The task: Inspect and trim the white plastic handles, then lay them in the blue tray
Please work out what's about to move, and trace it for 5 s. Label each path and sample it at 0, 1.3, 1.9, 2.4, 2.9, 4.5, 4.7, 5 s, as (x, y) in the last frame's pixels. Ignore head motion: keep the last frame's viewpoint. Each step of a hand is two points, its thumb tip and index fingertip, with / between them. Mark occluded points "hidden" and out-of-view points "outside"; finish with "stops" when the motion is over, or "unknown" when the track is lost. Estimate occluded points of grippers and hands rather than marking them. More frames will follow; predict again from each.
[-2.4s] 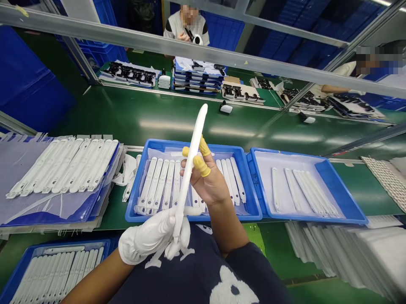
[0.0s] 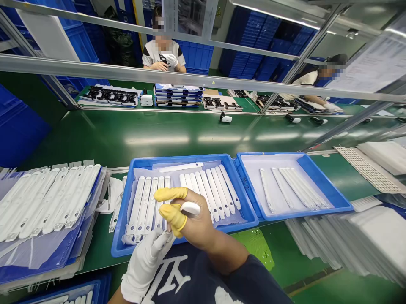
white plastic handle: (182, 215) (142, 235) (144, 226) (150, 217) (150, 214) (163, 201) (166, 199) (164, 203)
white plastic handle: (183, 182) (183, 182) (183, 182) (183, 182) (183, 182) (183, 182) (183, 182) (181, 203)
left hand: (157, 238)/(170, 228) (166, 218)/(170, 213) (161, 217)/(168, 211) (160, 212)/(169, 200) (161, 207)/(169, 200) (173, 208)/(174, 198) (171, 207)/(175, 198) (172, 213)/(175, 206)
right hand: (158, 204)/(153, 198) (141, 235)/(163, 230) (146, 227)/(166, 227) (147, 227)/(162, 221) unknown

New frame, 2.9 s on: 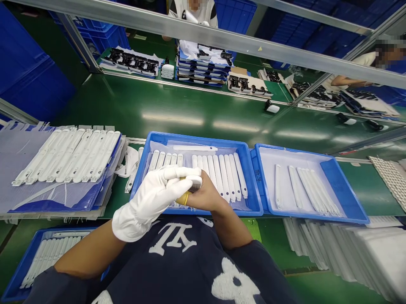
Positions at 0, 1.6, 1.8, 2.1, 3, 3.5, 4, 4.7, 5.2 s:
white plastic handle: (193, 182) (182, 177) (184, 176) (183, 179) (185, 175) stops
white plastic handle: (195, 162) (195, 162) (195, 162) (196, 182) (189, 186) (188, 184) (192, 155) (188, 171) (195, 179)
left hand: (192, 180)/(201, 175) (188, 185)/(189, 176) (185, 184)/(190, 177) (186, 189)/(189, 183) (188, 220)/(188, 233) (184, 244)/(197, 236) (190, 212)/(194, 203) (174, 220)/(191, 241) (186, 219)/(193, 215)

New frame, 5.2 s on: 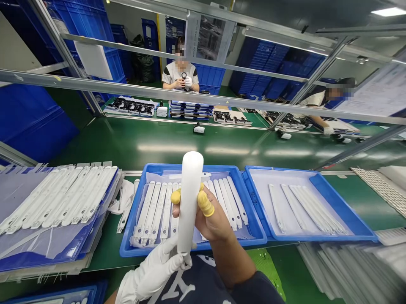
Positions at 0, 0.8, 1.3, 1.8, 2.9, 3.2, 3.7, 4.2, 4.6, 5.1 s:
white plastic handle: (188, 207) (197, 213) (198, 209) (208, 211) (187, 207) (184, 203) stops
white plastic handle: hidden hidden hidden hidden hidden (193, 197) (191, 209) (202, 193) (199, 182) (193, 195)
left hand: (184, 253)/(191, 249) (187, 293)/(187, 243) (193, 271)/(193, 236) (196, 268)/(199, 241) (188, 224)/(185, 210) (193, 237)/(197, 250) (197, 264)/(201, 270) (203, 257)/(203, 253) (196, 232)/(200, 228) (187, 246)/(201, 244)
right hand: (201, 190)/(182, 193) (210, 171)/(180, 173) (213, 179)/(179, 183) (225, 190)/(179, 194) unknown

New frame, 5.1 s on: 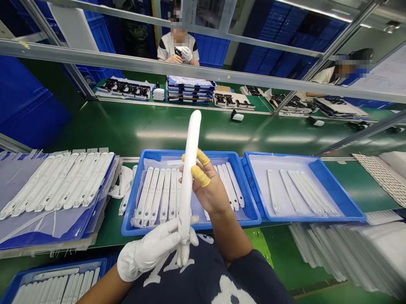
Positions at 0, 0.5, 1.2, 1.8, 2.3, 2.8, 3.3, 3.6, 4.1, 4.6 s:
white plastic handle: (188, 182) (189, 189) (195, 192) (194, 190) (190, 185) stops
white plastic handle: (203, 181) (203, 181) (203, 181) (205, 187) (197, 164) (188, 193) (162, 214) (152, 220) (154, 219) (189, 174)
left hand: (182, 233)/(196, 231) (188, 226)/(192, 214) (195, 215)/(197, 199) (195, 210)/(197, 204) (199, 215)/(198, 227) (194, 249)/(200, 249) (164, 181)/(153, 155) (163, 171)/(167, 153) (127, 157)/(161, 168) (184, 226)/(183, 200)
right hand: (191, 167)/(191, 151) (197, 184)/(187, 182) (191, 182)/(193, 180) (198, 185)/(202, 180) (198, 174)/(193, 164) (201, 182)/(169, 186) (187, 191)/(168, 203) (180, 202)/(170, 214) (183, 196)/(166, 222) (194, 156)/(181, 153)

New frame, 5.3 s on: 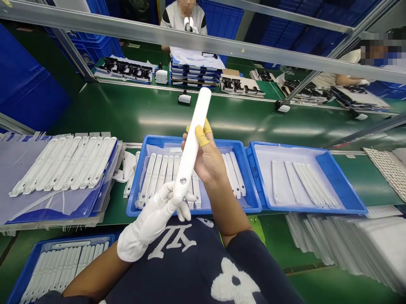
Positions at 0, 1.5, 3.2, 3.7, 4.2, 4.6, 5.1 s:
white plastic handle: (192, 145) (197, 166) (216, 187) (206, 181) (207, 180) (203, 182) (197, 178)
white plastic handle: (214, 174) (214, 174) (214, 174) (214, 174) (214, 174) (217, 177) (223, 158)
left hand: (185, 193)/(189, 194) (190, 208)/(191, 223) unknown
right hand: (196, 122)/(196, 114) (207, 141)/(199, 143) (233, 179)/(203, 179) (219, 153)/(197, 165) (198, 169)/(201, 166) (205, 176)/(209, 171) (214, 160)/(211, 154)

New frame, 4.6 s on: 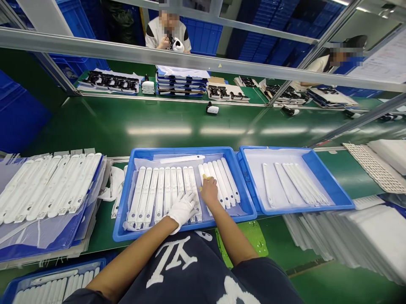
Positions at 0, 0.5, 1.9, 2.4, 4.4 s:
white plastic handle: (195, 191) (186, 190) stops
white plastic handle: (205, 189) (202, 177) (186, 179) (182, 183) (172, 215)
left hand: (196, 209)/(198, 203) (196, 208)/(197, 204) (188, 244)/(191, 216) (174, 230)/(189, 230) (166, 160)/(165, 174)
right hand: (197, 184)/(200, 179) (202, 169)/(199, 163) (182, 152)/(177, 147) (184, 160)/(183, 146) (173, 203)/(176, 206)

